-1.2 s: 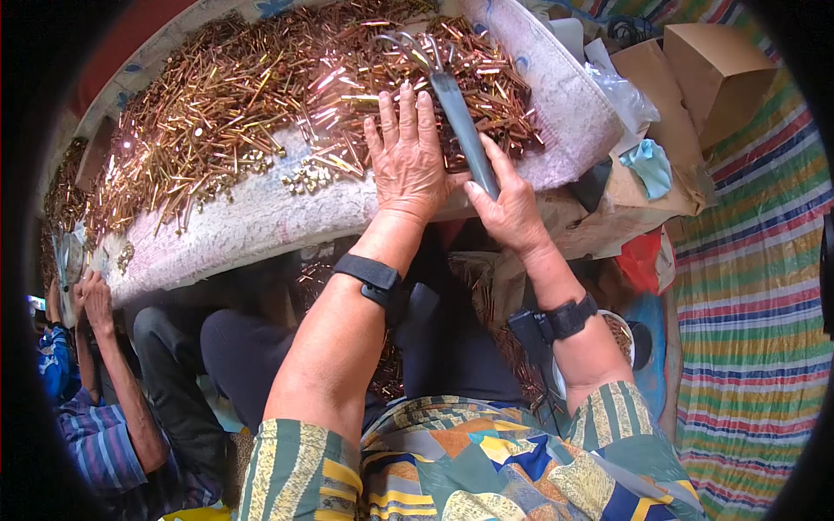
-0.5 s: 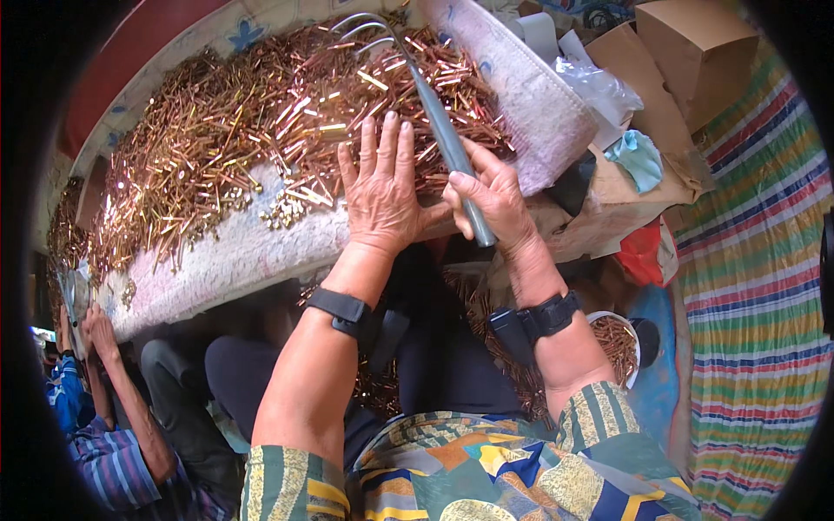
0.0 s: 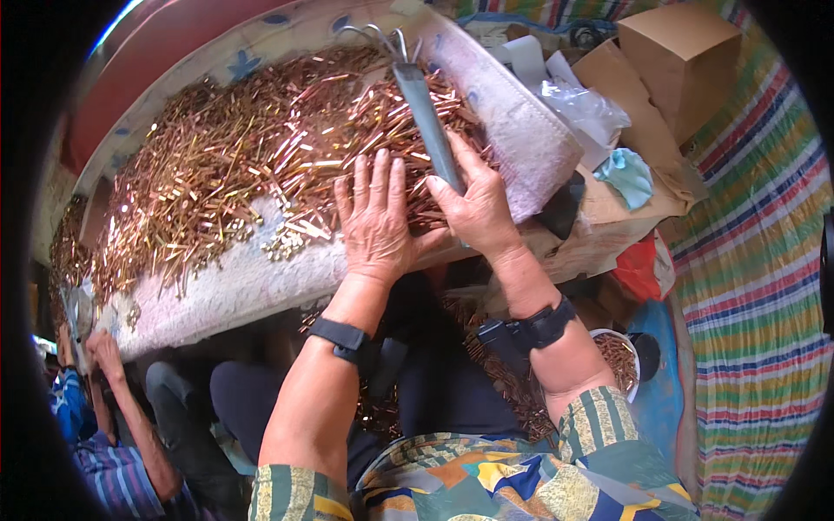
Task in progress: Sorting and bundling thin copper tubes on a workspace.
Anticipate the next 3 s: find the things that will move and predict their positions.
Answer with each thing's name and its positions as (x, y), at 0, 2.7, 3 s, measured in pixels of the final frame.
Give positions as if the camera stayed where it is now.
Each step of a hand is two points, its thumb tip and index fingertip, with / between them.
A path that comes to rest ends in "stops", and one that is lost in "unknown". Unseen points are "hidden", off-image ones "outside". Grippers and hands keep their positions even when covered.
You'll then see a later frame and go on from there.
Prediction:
right hand: (432, 179)/(446, 134) (496, 363)/(495, 358) (470, 353)/(472, 336)

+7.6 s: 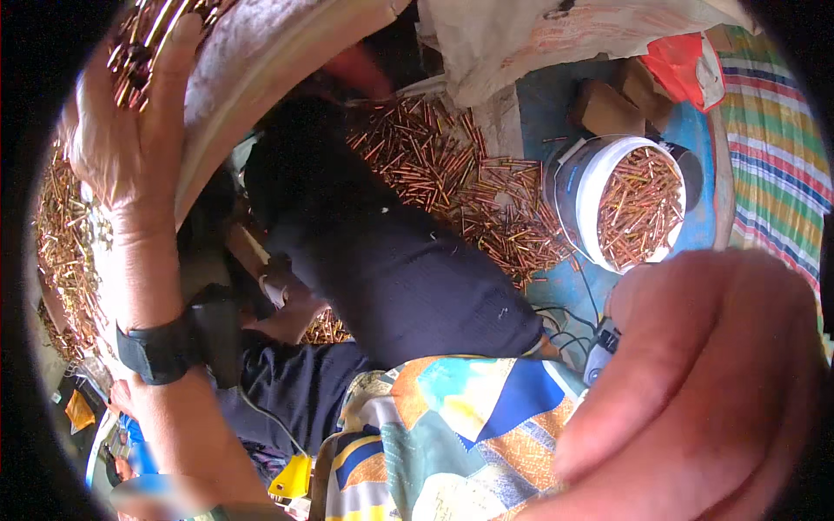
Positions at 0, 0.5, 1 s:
right hand: (807, 295)/(805, 290) (769, 419)/(770, 410) (711, 476)/(717, 465)

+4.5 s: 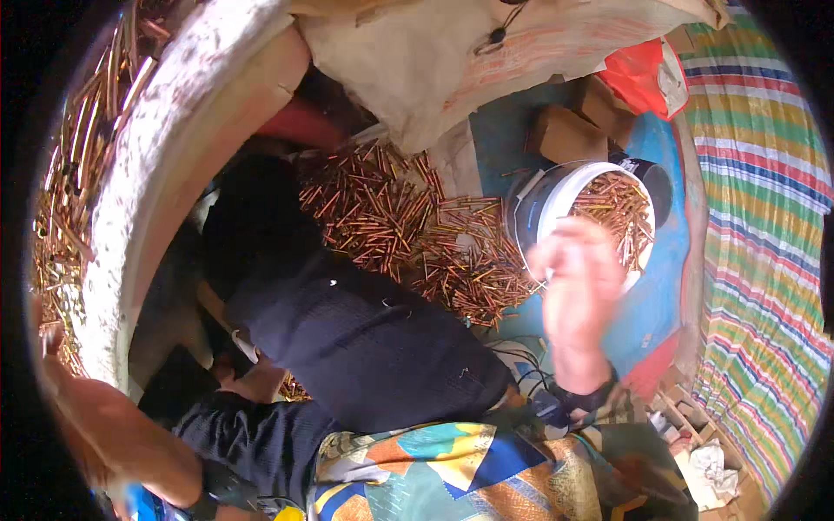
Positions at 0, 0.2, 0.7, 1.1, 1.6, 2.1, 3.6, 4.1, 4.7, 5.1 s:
right hand: (607, 258)/(589, 241) (458, 244)/(452, 238) (422, 254)/(423, 250) (428, 265)/(428, 257) (401, 240)/(407, 229) (421, 257)/(426, 241) (449, 282)/(453, 276) (447, 283)/(452, 278) (423, 263)/(416, 253) (437, 259)/(426, 232)

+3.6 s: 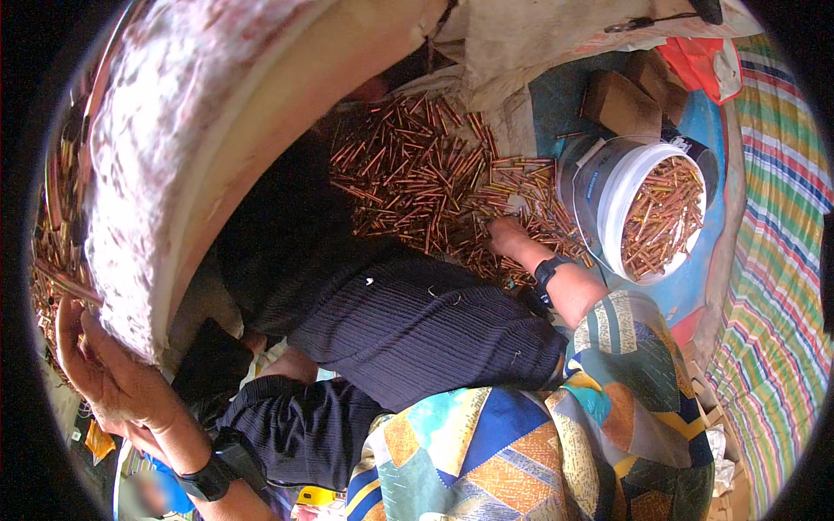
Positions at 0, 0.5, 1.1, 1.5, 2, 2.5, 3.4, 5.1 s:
right hand: (492, 243)/(496, 237) (491, 244)/(495, 238) (467, 223)/(459, 213) (482, 220)/(470, 191) (425, 188)/(396, 163) (464, 224)/(448, 193) (464, 226)/(443, 205) (439, 186)/(416, 161)

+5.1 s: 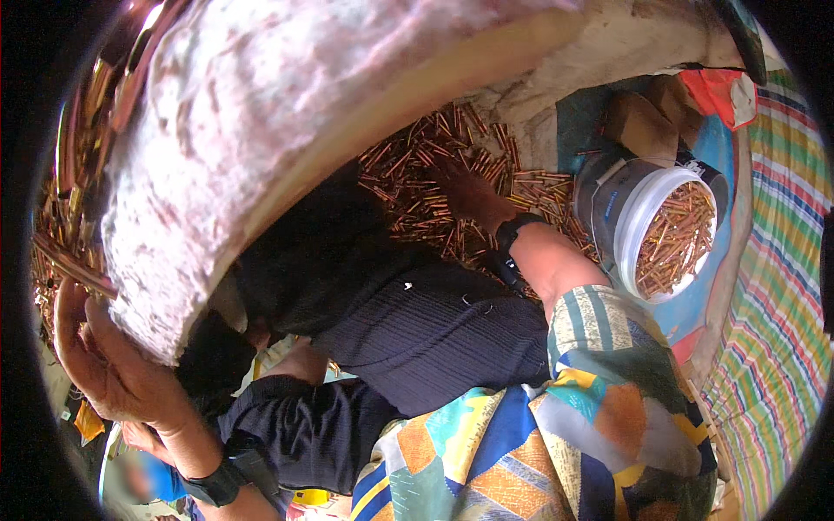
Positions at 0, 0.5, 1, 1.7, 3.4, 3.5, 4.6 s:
left hand: (87, 306)/(67, 283) (98, 334)/(76, 313) (97, 304)/(74, 275) (94, 307)/(75, 285) (278, 489)/(249, 493) (274, 490)/(242, 491) (139, 399)/(133, 387)
right hand: (458, 193)/(438, 166) (635, 428)/(631, 421) (463, 211)/(465, 204) (511, 221)/(507, 200) (318, 475)/(284, 465) (308, 473)/(277, 465) (178, 436)/(177, 433)

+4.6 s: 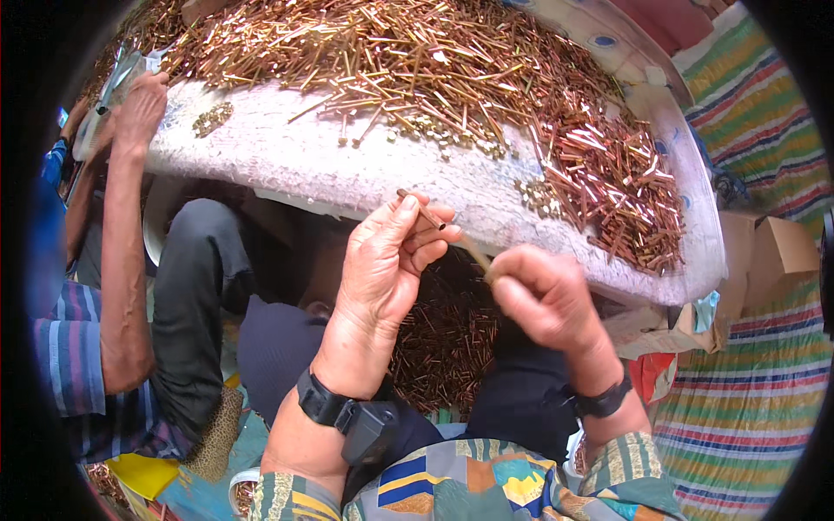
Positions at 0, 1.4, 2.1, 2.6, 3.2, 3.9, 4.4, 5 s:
short copper tube: (422, 210) (472, 253) (492, 266) (499, 281) (489, 282) hidden hidden hidden
thin brass bolt: (477, 255) (478, 242) (502, 260) (507, 278) (500, 279) hidden hidden hidden
thin brass bolt: hidden hidden hidden hidden hidden hidden (350, 162) (543, 292)
left hand: (404, 200)/(425, 197) (474, 261)/(484, 259) (480, 274)/(486, 260) (487, 289)/(494, 273) (478, 292)/(483, 277) (377, 139)/(354, 124) (340, 185)/(328, 187) (533, 315)/(531, 320)
right hand: (502, 283)/(501, 281) (521, 166)/(523, 165) (520, 259)/(521, 256) (507, 267)/(524, 270) (502, 277)/(513, 277) (502, 293)/(523, 303) (494, 323)/(511, 330) (555, 298)/(543, 285)

